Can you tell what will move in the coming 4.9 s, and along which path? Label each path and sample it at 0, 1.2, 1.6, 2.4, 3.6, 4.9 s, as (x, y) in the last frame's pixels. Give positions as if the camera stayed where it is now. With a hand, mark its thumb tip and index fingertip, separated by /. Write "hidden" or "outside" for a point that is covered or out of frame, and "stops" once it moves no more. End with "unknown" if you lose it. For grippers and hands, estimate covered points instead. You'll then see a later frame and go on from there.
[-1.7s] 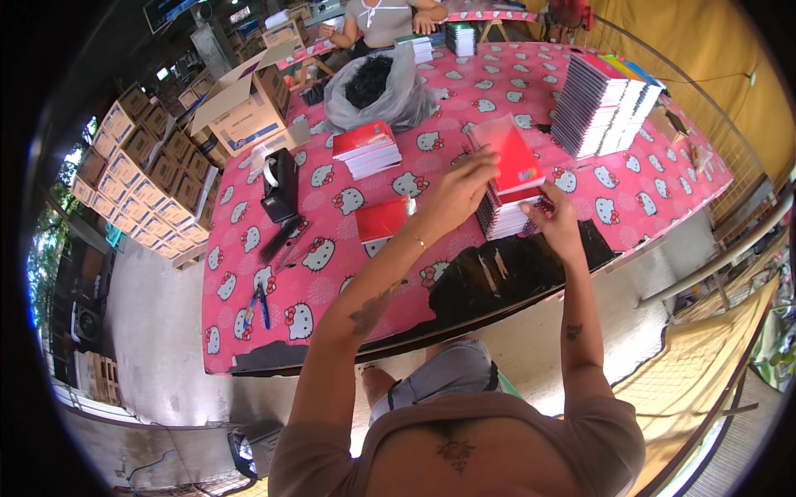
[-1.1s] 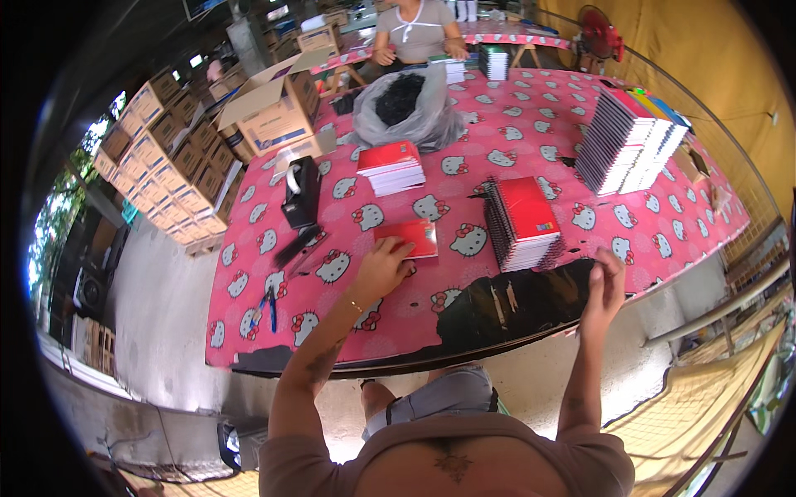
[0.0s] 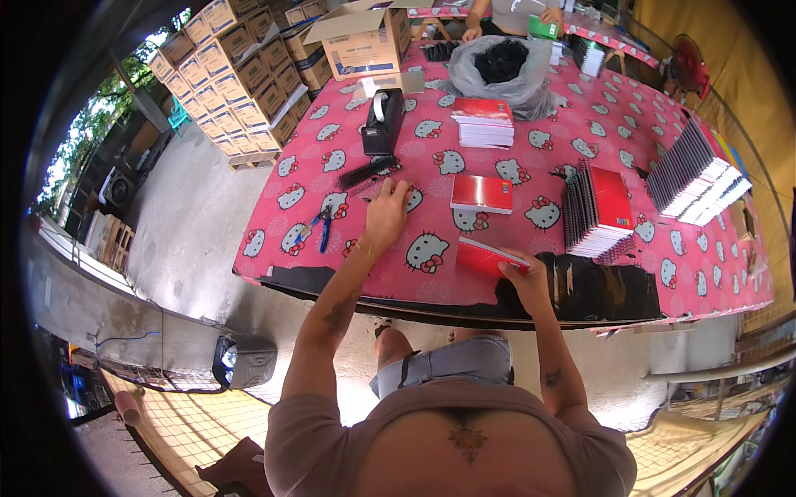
red notebook: (490, 261) (496, 264) (491, 270) (486, 283) (476, 257) (503, 258)
black spiral binding coil: (377, 188) (450, 223) (456, 241) hidden (486, 247) (509, 239)
left hand: (409, 193)/(407, 187) (477, 289)/(467, 244) (485, 264)/(467, 214) (498, 262)/(481, 210) (509, 310)/(510, 265) (499, 257)/(498, 245)
right hand: (499, 265)/(499, 252) (504, 267)/(504, 257) (498, 268)/(498, 256) (486, 276)/(486, 263) (496, 262)/(500, 247) (530, 253)/(541, 234)

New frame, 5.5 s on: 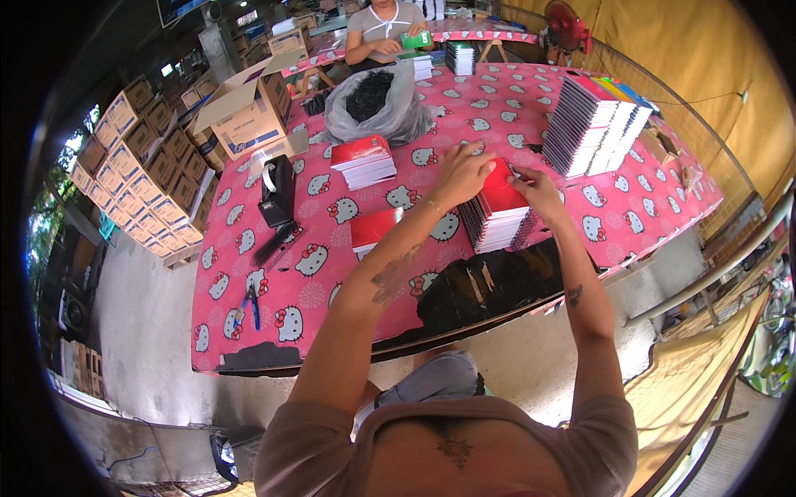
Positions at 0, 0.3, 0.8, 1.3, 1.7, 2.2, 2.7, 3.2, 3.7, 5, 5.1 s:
red notebook: (377, 227) (382, 228) (421, 287) (412, 285) (405, 287) (407, 289) (404, 291) (401, 299) (413, 296) stops
black spiral binding coil: hidden hidden hidden (318, 258) (348, 296) (354, 284) (370, 275) (373, 284) (405, 286) stops
left hand: (490, 160)/(490, 146) (383, 231)/(384, 216) (402, 275)/(407, 265) (333, 254)/(330, 245) (360, 288)/(358, 278) (372, 289)/(370, 277) (391, 293)/(362, 255) (382, 266)/(344, 230) (422, 303)/(392, 262) (419, 301)/(410, 274) (416, 295)/(412, 280)
right hand: (511, 176)/(517, 169) (576, 206)/(574, 191) (426, 283)/(428, 259) (421, 287)/(417, 275) (417, 291)/(410, 278) (418, 293)/(411, 282) (408, 293)/(401, 281) (403, 302)/(397, 291) (414, 302)/(405, 289) (410, 303)/(405, 287) (417, 298)/(411, 281)

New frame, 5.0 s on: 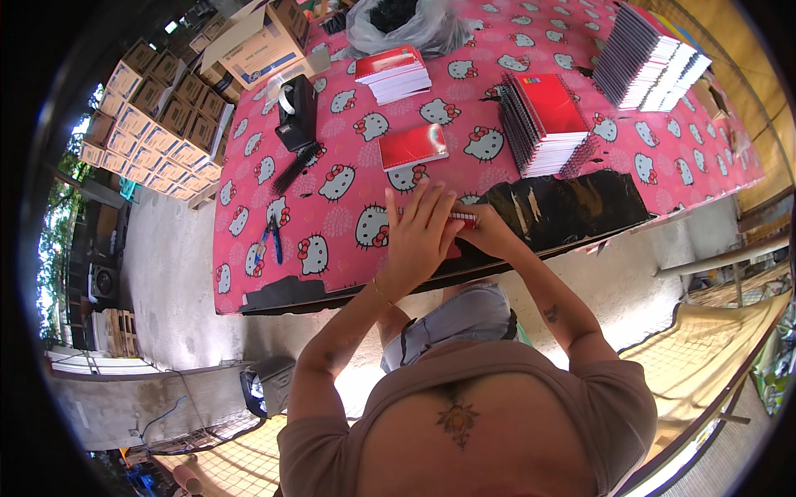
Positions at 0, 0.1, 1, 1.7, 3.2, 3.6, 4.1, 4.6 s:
red notebook: (451, 226) (452, 228) (465, 201) (551, 103) stops
red notebook: (413, 147) (413, 147) (413, 147) (413, 147) (440, 212) (438, 213) (443, 213) (436, 213)
black spiral binding coil: (448, 214) (447, 214) (463, 186) (528, 105) stops
black spiral binding coil: hidden hidden hidden hidden (354, 198) (375, 223) (372, 213) (379, 216)
left hand: (460, 228)/(451, 197) (457, 221)/(453, 204) (451, 195)/(459, 182) (496, 121)/(510, 103) (361, 193)/(360, 183) (388, 215)/(387, 205) (387, 207)/(385, 204) (395, 213)/(390, 210)
right hand: (449, 229)/(444, 211) (457, 225)/(451, 206) (495, 193)/(501, 179) (593, 147)/(612, 121) (453, 220)/(448, 207) stops

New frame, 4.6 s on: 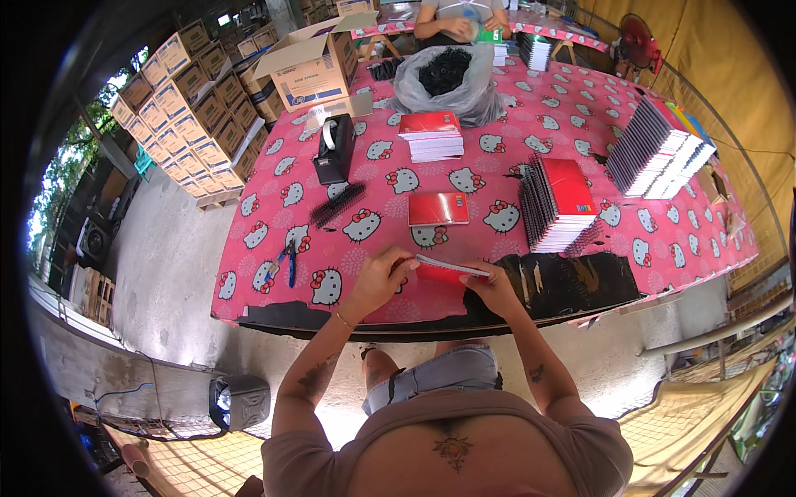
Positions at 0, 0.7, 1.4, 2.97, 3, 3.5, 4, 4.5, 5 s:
red notebook: (449, 271) (450, 270) (451, 269) (457, 280) (457, 280) (447, 279) (437, 279) (433, 275) (436, 281)
black spiral binding coil: (398, 263) (399, 263) (398, 261) (397, 268) (397, 268) (389, 265) (383, 264) (376, 261) (383, 267)
left hand: (414, 264)/(409, 260) (413, 260)/(417, 254) (412, 261)/(418, 254) (418, 268)/(421, 254) (418, 268)/(421, 254) (411, 261)/(410, 254) (406, 263)/(405, 256) (397, 260)/(397, 249) (403, 268)/(407, 256)
right hand: (461, 279)/(458, 267) (462, 278)/(458, 265) (463, 278)/(457, 265) (477, 280)/(471, 257) (477, 280)/(471, 257) (475, 280)/(464, 267) (471, 278)/(458, 270) (476, 272)/(465, 268) (475, 270)/(463, 269)

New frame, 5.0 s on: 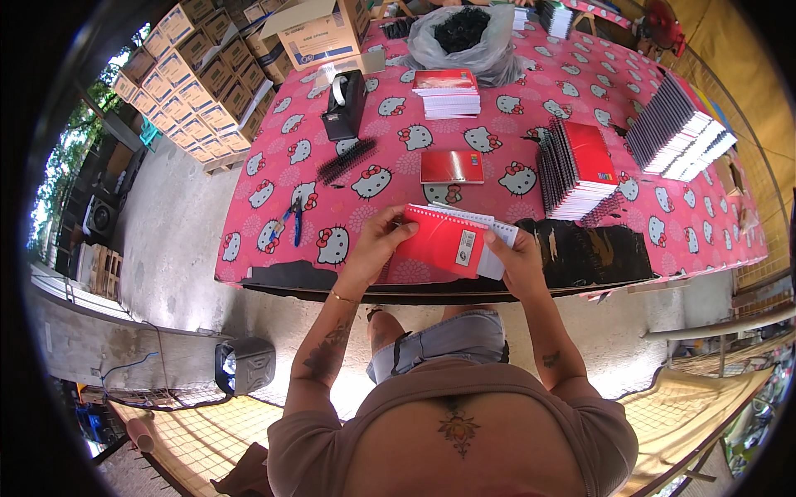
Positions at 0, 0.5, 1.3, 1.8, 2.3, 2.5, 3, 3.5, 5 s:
red notebook: (449, 241) (455, 242) (464, 240) (275, 194) stops
red notebook: (453, 166) (453, 166) (453, 166) (446, 168) (444, 182) (454, 189) (458, 226) stops
black spiral binding coil: (393, 225) (404, 226) (418, 237) hidden hidden hidden (403, 213) (399, 225) (415, 205)
left hand: (414, 227)/(419, 214) (426, 229)/(428, 220) (430, 240)/(427, 227) (261, 204)/(253, 203) (432, 209)/(436, 191) (432, 212)/(439, 196) (413, 212)/(411, 201) (413, 222)/(415, 212) (446, 250)/(420, 203)
right hand: (490, 232)/(477, 230) (478, 244)/(472, 234) (474, 246)/(473, 230) (454, 183)/(456, 153) (446, 170)/(440, 165) (466, 171)/(460, 157) (469, 232)/(467, 215) stops

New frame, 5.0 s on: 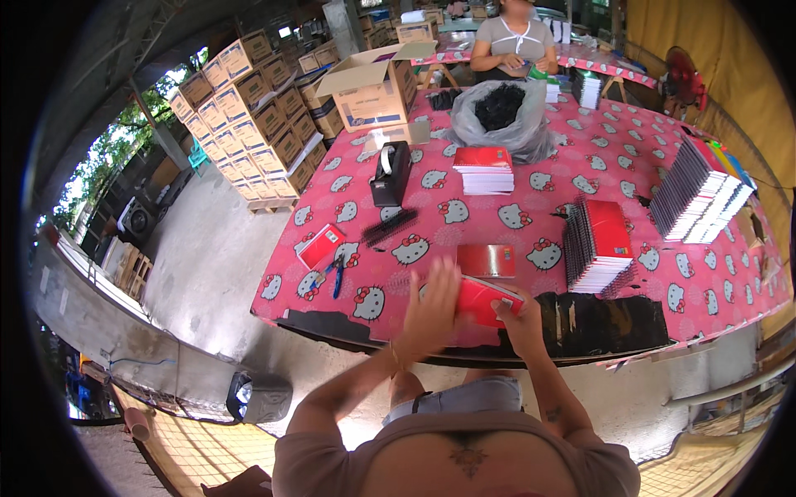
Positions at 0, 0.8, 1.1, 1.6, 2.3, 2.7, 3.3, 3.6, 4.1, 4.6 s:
red notebook: (486, 302) (489, 312) (480, 319) (480, 320) (488, 324) (502, 327) (617, 222) (610, 228) stops
red notebook: (486, 261) (486, 261) (486, 261) (486, 261) (486, 261) (486, 261) (486, 261) (486, 261) (487, 325) (486, 307)
black spiral binding coil: (448, 276) (468, 292) (468, 297) (467, 302) (488, 311) (508, 317) (595, 225) stops
left hand: (472, 319)/(453, 274) (490, 321)/(469, 273) (492, 351)/(478, 308) (501, 354)/(488, 307) (500, 320)/(498, 309) (499, 322)/(497, 310) (609, 199)/(615, 187) (510, 223)/(505, 206) (482, 318)/(487, 300) (421, 234)/(415, 231)
right hand: (494, 304)/(496, 291) (493, 314)/(493, 300) (489, 317)/(485, 300) (489, 325)/(485, 309) (516, 321)/(513, 309) (515, 317)/(520, 308) (621, 229)/(631, 215) (654, 267)/(663, 246) (512, 341)/(508, 320) (498, 307)/(507, 291)

